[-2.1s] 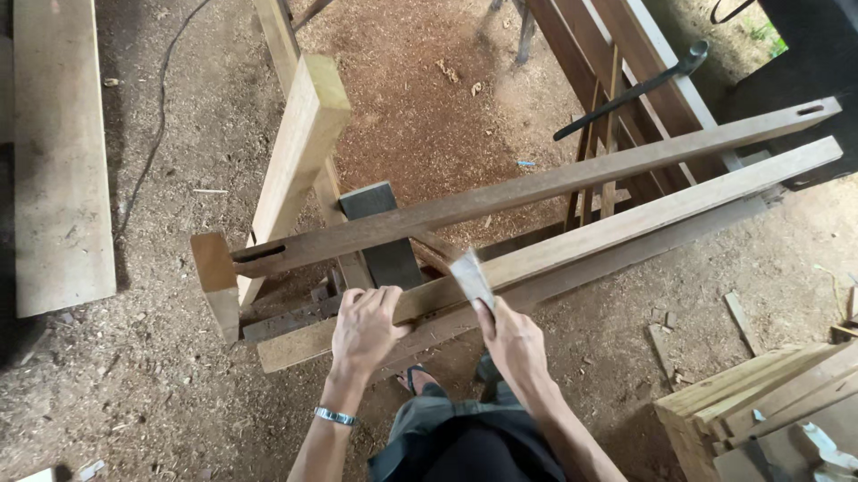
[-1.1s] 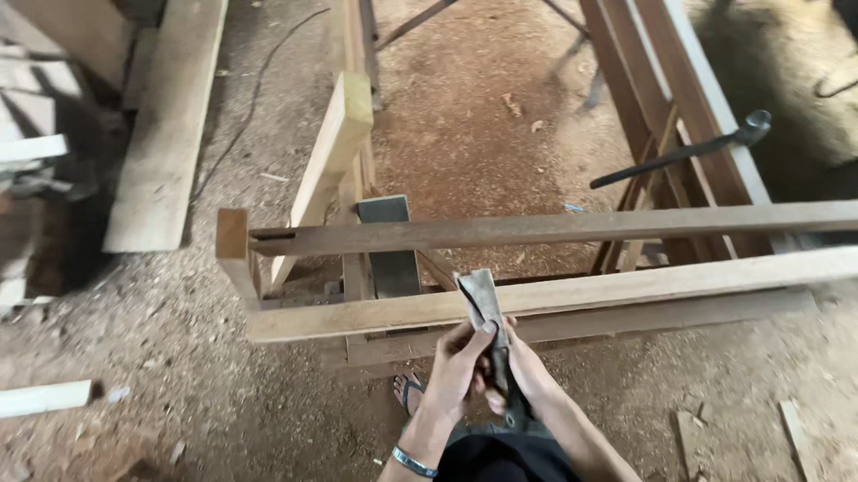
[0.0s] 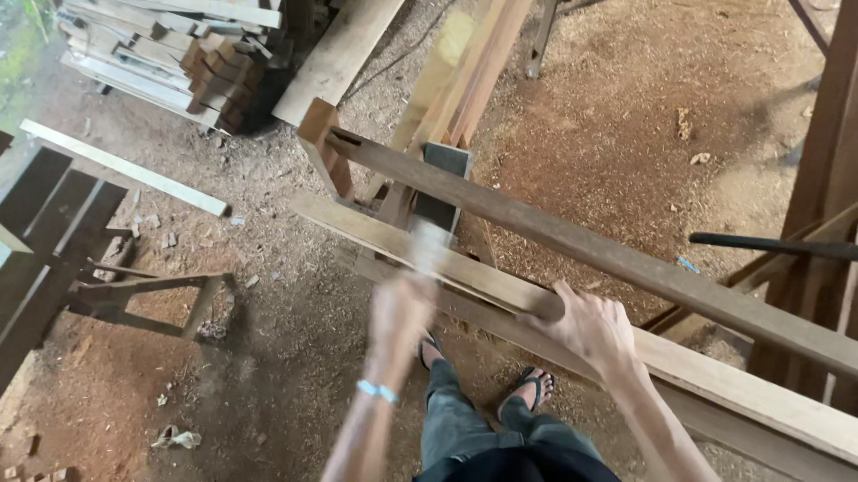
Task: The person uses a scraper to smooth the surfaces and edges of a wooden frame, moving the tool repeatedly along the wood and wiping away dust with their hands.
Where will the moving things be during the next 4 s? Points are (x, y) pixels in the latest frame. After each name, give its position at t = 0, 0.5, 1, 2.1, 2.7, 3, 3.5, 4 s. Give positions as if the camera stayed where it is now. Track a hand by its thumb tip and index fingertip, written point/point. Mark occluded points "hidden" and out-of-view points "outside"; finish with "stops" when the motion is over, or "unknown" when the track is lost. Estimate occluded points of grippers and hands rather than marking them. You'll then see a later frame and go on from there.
metal scraper with dark handle: (421, 272) (431, 280) (352, 252) (415, 272) (319, 246) (312, 240) (311, 231) (348, 242)
left hand: (424, 277)/(420, 287) (425, 281)/(423, 289) (371, 260)/(372, 277) (392, 269)/(386, 287) (347, 260)/(341, 271) (336, 250)/(334, 269) (327, 237)/(326, 256) (341, 253)/(341, 272)
right hand: (525, 323)/(564, 280) (530, 326)/(566, 291) (545, 282)/(555, 286) (551, 289)/(559, 301) (558, 288)/(565, 305) (560, 288)/(567, 304) (561, 290)/(569, 307) (556, 285)/(564, 301)

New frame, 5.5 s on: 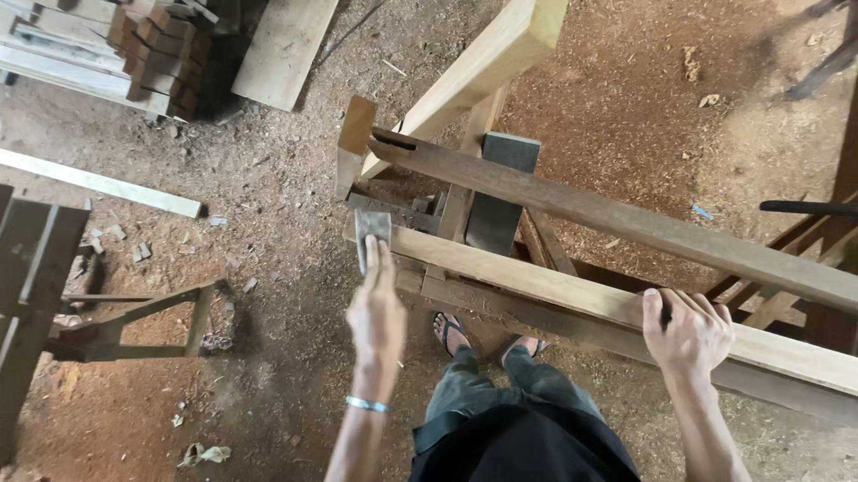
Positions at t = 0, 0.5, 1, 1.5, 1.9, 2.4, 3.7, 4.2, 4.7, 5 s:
metal scraper with dark handle: (374, 261) (464, 277) (417, 260) (447, 274) (363, 243) (437, 265) (455, 272) (342, 237) (515, 321) (290, 266)
left hand: (453, 294)/(459, 274) (432, 290)/(460, 285) (404, 271)/(444, 274) (429, 271)/(429, 249) (404, 263)/(425, 266) (425, 264)/(435, 258) (430, 289)/(427, 251) (400, 274)/(398, 250) (460, 312)/(479, 283) (321, 299)/(299, 262)
right hand: (656, 288)/(660, 299) (663, 289)/(663, 300) (666, 291)/(666, 301) (672, 288)/(672, 301) (669, 288)/(673, 299) (663, 292)/(663, 304) (682, 286)/(670, 299) (681, 288)/(672, 301) (678, 296)/(672, 310) (666, 298)/(662, 308)

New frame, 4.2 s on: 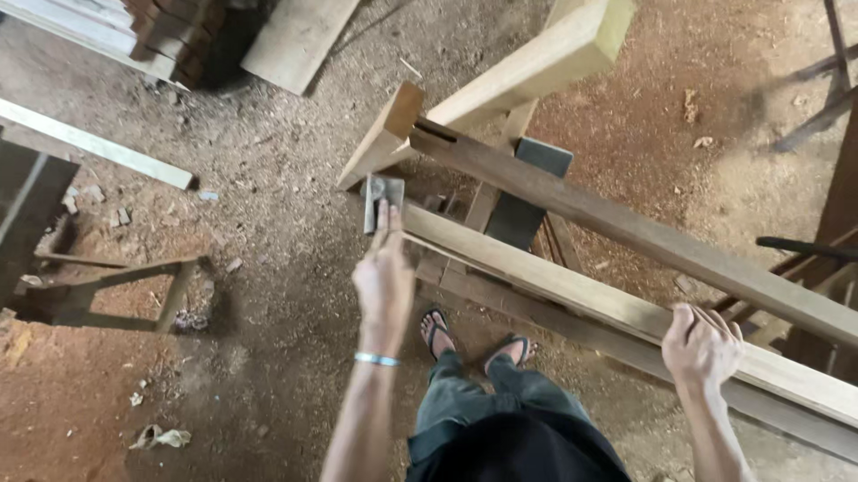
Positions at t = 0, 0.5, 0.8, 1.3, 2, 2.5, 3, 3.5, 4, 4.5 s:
metal scraper with dark handle: (383, 228) (540, 327) (315, 253) (295, 408) (304, 351) (348, 327) (483, 375) (500, 414) (455, 351) (442, 307)
left hand: (435, 270)/(433, 248) (487, 314)/(508, 289) (340, 289)/(325, 250) (313, 413)/(291, 387) (310, 367)/(293, 335) (347, 351)/(350, 292) (480, 406)/(500, 372) (487, 387)/(483, 357) (448, 316)/(450, 317) (434, 276)/(442, 275)
right hand: (686, 318)/(675, 330) (684, 324)/(674, 339) (675, 324)/(668, 334) (457, 306)/(489, 263) (374, 307)/(410, 272) (426, 329)/(418, 314) (498, 383)/(495, 353) (515, 388)/(499, 390) (460, 395)/(459, 348) (436, 340)/(441, 296)

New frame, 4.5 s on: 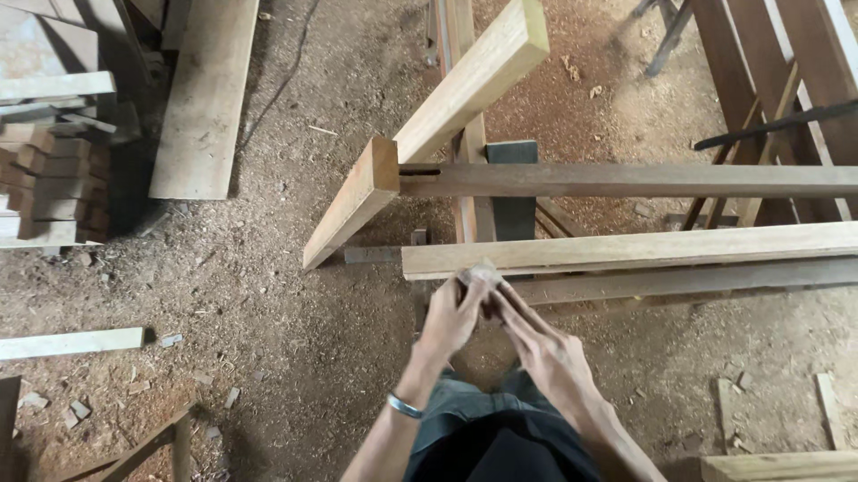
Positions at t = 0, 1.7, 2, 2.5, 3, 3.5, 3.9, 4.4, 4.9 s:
metal scraper with dark handle: (499, 300) (608, 254) (601, 258) (559, 261) (446, 278) (429, 256) (551, 260) (584, 264) (590, 251)
left hand: (476, 277)/(478, 274) (446, 283)/(426, 258) (439, 286)/(422, 254) (432, 282)/(418, 258) (431, 291)/(404, 264) (428, 282)/(403, 253) stops
right hand: (510, 332)/(499, 288) (610, 259)/(617, 216) (615, 277)/(601, 226) (564, 292)/(568, 246) (459, 307)/(436, 281) (497, 272)/(470, 255) (586, 260)/(539, 267) (615, 255)/(555, 275) (625, 231)/(556, 259)

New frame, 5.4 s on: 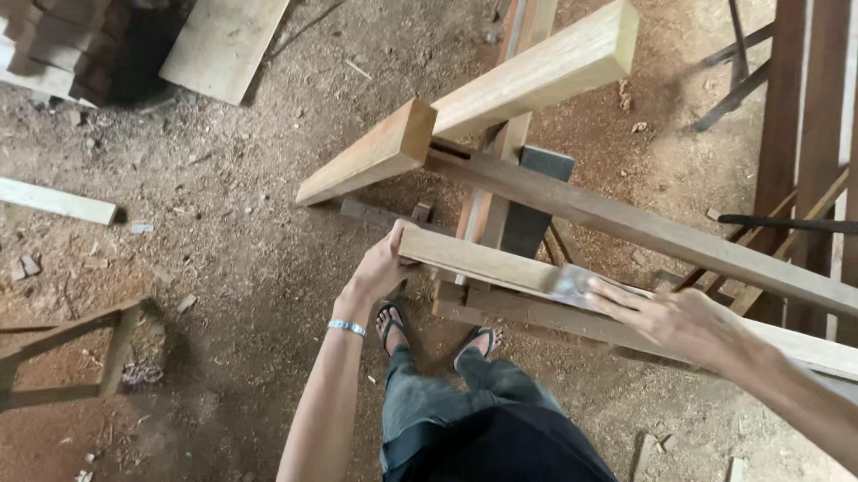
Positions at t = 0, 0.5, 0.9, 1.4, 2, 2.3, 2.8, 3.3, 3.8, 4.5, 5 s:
metal scraper with dark handle: (603, 296) (554, 292) (503, 269) (496, 274) (534, 280) (465, 255) (540, 282) (539, 329) (524, 336) (503, 301) (474, 286)
left hand: (429, 269)/(413, 234) (420, 268)/(416, 232) (423, 276)/(405, 241) (427, 276)/(410, 237) (428, 272)/(411, 237) (434, 270)/(416, 234) (427, 266)/(415, 231) (410, 265)/(385, 233) (532, 326)/(549, 318) (507, 294)/(507, 297) (507, 278)/(507, 305)
right hand: (623, 297)/(550, 292) (592, 278)/(513, 280) (549, 275)/(483, 269) (518, 289)/(475, 276) (545, 288)/(500, 279) (529, 258)/(460, 259) (563, 313)/(514, 289) (561, 319)/(527, 317) (541, 341)/(516, 347) (564, 351)/(549, 350) (661, 270)/(650, 286)

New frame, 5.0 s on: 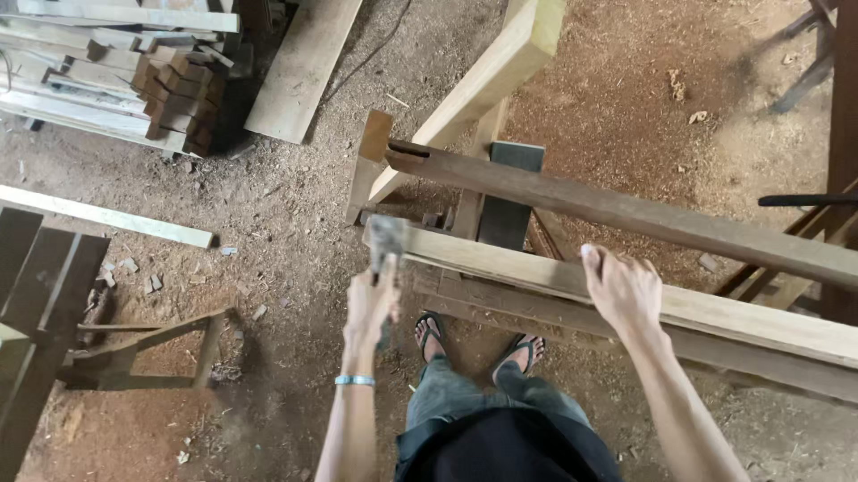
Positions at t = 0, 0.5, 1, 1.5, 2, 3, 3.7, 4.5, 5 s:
metal scraper with dark handle: (386, 272) (393, 269) (477, 275) (506, 276) (436, 269) (364, 257) (396, 251) (400, 256) (343, 245)
left hand: (417, 263)/(426, 289) (422, 258)/(430, 296) (489, 269)/(490, 311) (498, 265)/(491, 304) (447, 266)/(458, 293) (379, 260)/(373, 290) (386, 244)/(385, 282) (395, 246)/(398, 274) (343, 234)/(343, 258)
right hand: (593, 248)/(598, 268) (591, 252)/(607, 290) (591, 249)/(605, 287) (595, 246)/(607, 283) (593, 246)/(607, 283) (604, 244)/(616, 277) stops

